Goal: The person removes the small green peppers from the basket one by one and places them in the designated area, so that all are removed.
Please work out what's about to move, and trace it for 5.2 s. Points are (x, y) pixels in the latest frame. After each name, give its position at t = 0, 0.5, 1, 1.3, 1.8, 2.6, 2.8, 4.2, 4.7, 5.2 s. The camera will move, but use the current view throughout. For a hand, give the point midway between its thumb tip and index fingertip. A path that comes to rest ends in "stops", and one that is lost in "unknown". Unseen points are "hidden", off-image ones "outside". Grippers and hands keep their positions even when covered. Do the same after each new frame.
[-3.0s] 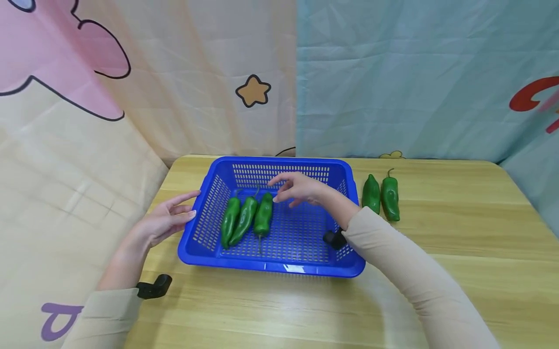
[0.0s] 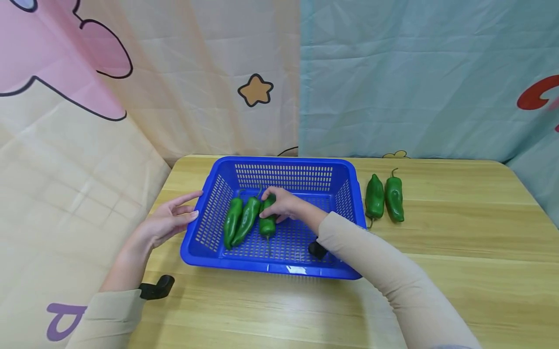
green pepper: (267, 218) (272, 214) (272, 209) (275, 208) (281, 203) (291, 197) (292, 192) (325, 184) (337, 186) (353, 187)
right hand: (259, 210) (263, 206) (264, 201) (266, 199) (274, 194) (284, 186) (287, 181) (322, 174) (335, 176) (350, 178)

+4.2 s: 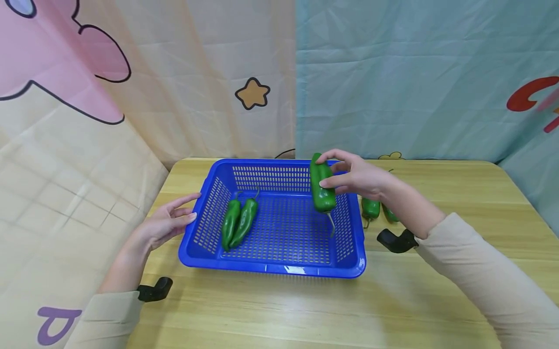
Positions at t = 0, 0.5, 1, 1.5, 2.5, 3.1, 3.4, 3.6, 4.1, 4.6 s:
green pepper: (321, 184) (333, 186) (349, 187) (364, 194) (393, 206) (405, 209) (413, 210) (416, 210) (414, 209) (410, 207)
right hand: (319, 175) (331, 177) (346, 179) (361, 184) (393, 197) (407, 200) (415, 201) (418, 201) (413, 200) (409, 196)

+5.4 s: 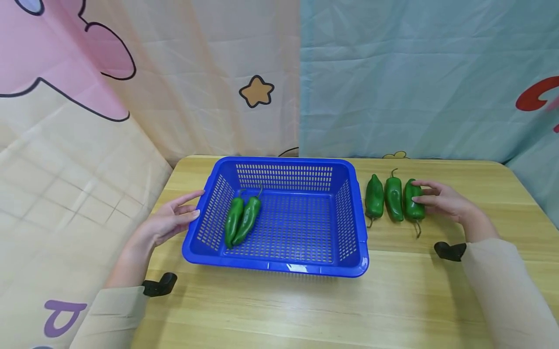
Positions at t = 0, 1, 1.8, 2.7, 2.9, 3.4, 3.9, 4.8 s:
right hand: (410, 191) (418, 186) (424, 176) (391, 169) (385, 164) (362, 161) (336, 156) (281, 174)

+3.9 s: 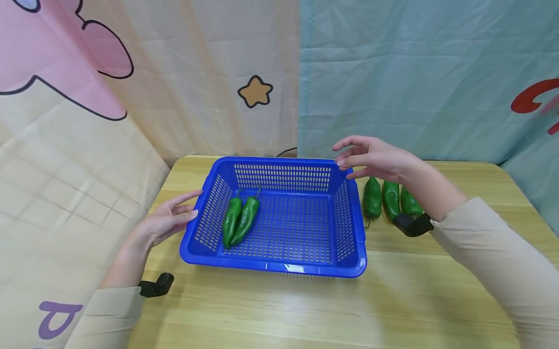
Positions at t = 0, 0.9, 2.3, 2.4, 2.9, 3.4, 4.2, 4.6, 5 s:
green pepper: (247, 219) (247, 219) (247, 219) (247, 219) (246, 220) (247, 220) (253, 213) (254, 207) (259, 203)
right hand: (334, 157) (280, 174) (246, 209) (245, 209) (240, 212) (241, 214) (248, 206) (250, 199) (255, 195)

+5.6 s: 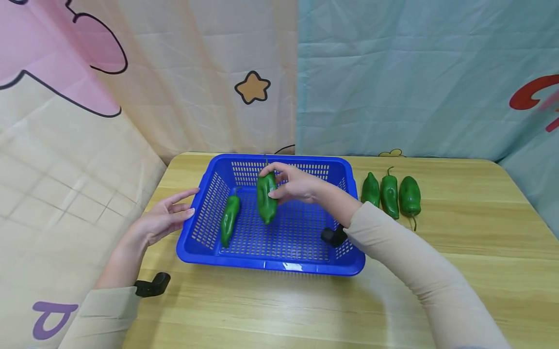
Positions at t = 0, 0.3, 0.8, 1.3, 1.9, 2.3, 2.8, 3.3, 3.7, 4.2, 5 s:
green pepper: (266, 197) (273, 197) (285, 198) (293, 193) (309, 190) (319, 189) (332, 188) (346, 189) (356, 189) (368, 188) (388, 188)
right hand: (263, 187) (270, 187) (281, 186) (291, 181) (308, 178) (318, 178) (331, 178) (346, 179) (356, 179) (369, 177) (390, 175)

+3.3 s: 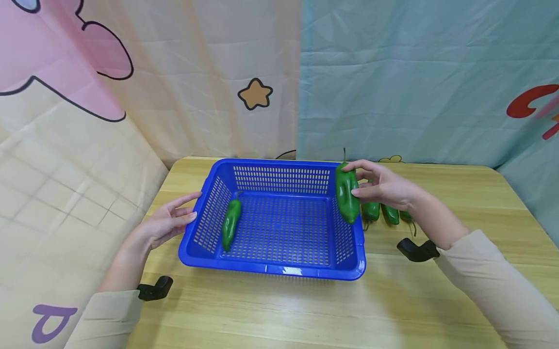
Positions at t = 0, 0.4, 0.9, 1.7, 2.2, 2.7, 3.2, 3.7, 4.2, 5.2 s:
green pepper: (347, 193) (356, 193) (369, 192) (388, 192) (402, 192) (411, 195) (420, 195) (425, 199) (433, 203) (435, 210)
right hand: (347, 184) (357, 184) (370, 181) (391, 180) (404, 181) (415, 183) (423, 185) (431, 189) (440, 194) (442, 202)

